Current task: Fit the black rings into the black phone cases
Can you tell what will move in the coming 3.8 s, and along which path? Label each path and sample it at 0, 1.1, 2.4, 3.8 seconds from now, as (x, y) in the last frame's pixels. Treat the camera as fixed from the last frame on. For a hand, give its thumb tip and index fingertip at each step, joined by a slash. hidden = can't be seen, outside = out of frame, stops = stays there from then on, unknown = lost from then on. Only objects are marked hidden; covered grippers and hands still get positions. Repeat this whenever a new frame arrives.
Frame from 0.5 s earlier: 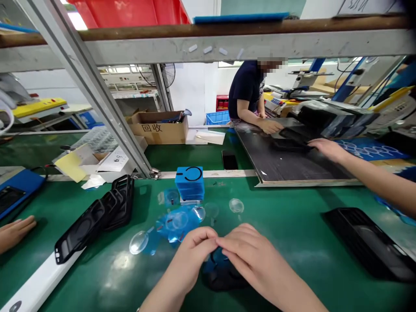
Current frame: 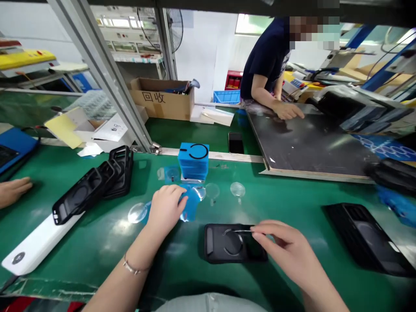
black phone case: (234, 243) (226, 243) (231, 243) (274, 218)
stack of black phone cases: (367, 237) (367, 237) (367, 237) (242, 248)
black ring: (242, 231) (232, 242) (229, 242) hidden
blue backing film: (187, 203) (179, 199) stops
left hand: (189, 199)/(190, 198) (222, 265)/(226, 236) (214, 257)/(224, 226) (212, 256)/(214, 212)
right hand: (253, 232)/(249, 235) (244, 232)/(242, 240) (282, 236)/(278, 217) (269, 239)/(267, 201)

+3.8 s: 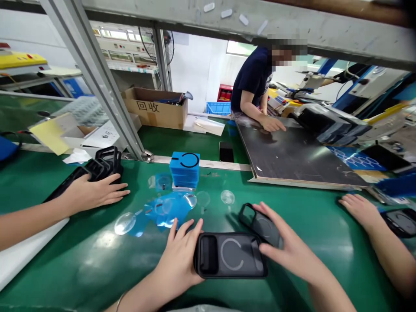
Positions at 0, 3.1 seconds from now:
stack of black phone cases: (231, 256) (97, 171)
left hand: (202, 267)/(204, 221) (171, 158)/(172, 164)
right hand: (257, 246)/(255, 209) (239, 220)/(233, 218)

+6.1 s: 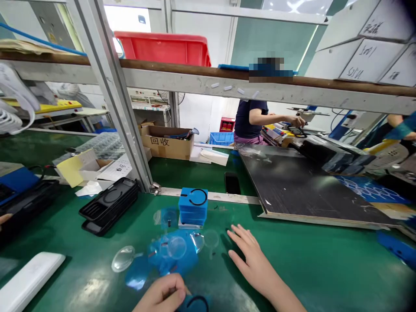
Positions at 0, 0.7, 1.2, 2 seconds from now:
black ring: (197, 304) (220, 306) (260, 253) (228, 272)
blue backing film: (194, 304) outside (180, 253) (177, 258)
left hand: (189, 283)/(180, 303) (225, 279)/(212, 300) (173, 246)/(167, 260) (173, 251)/(168, 266)
right hand: (229, 250)/(225, 234) (226, 297)/(212, 292) (276, 267)/(267, 265) (235, 280)/(234, 285)

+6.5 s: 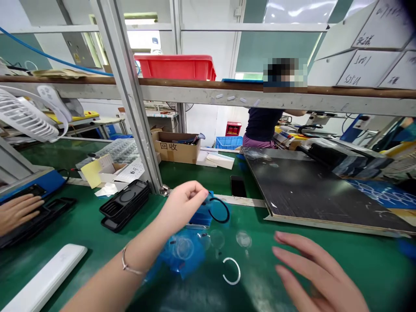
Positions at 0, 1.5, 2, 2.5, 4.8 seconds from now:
stack of black phone cases: hidden hidden hidden outside (134, 229)
black ring: (219, 210) (258, 263) (254, 275) stops
blue backing film: (213, 209) (189, 243) (186, 252) (188, 255) (183, 251)
left hand: (207, 190)/(202, 201) (185, 223)/(180, 233) (180, 243)/(177, 255) (181, 244)/(179, 252) (111, 242)/(115, 242)
right hand: (282, 268)/(272, 258) (273, 278)/(263, 276) (262, 284)/(263, 292) (270, 281)/(267, 293) (295, 188)/(297, 184)

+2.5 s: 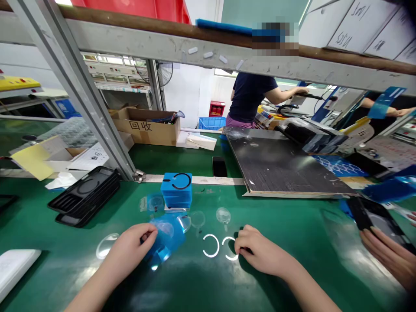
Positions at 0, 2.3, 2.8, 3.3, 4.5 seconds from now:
black phone case: hidden (281, 163) (269, 174) (215, 309) (220, 305)
stack of black phone cases: (380, 224) (91, 226) (98, 210) (104, 218) (104, 218)
black ring: (230, 248) (230, 247) (230, 247) (230, 247) (231, 277)
left hand: (157, 231)/(157, 238) (68, 242)/(75, 241) (68, 215)/(74, 216) (146, 299)/(152, 265) outside/(205, 304)
right hand: (244, 249)/(241, 260) (270, 165)/(272, 162) (272, 181)/(274, 186) outside (240, 279)/(242, 269)

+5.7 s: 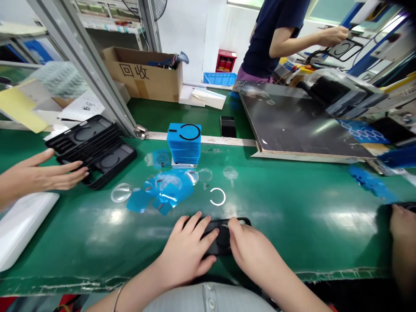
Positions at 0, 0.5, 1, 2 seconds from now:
left hand: (216, 259)/(218, 232) (216, 259)/(218, 232) (210, 259)/(217, 250) (209, 259)/(217, 244)
right hand: (236, 231)/(228, 230) (237, 240)/(230, 232) (233, 256)/(223, 253) (267, 189)/(258, 187)

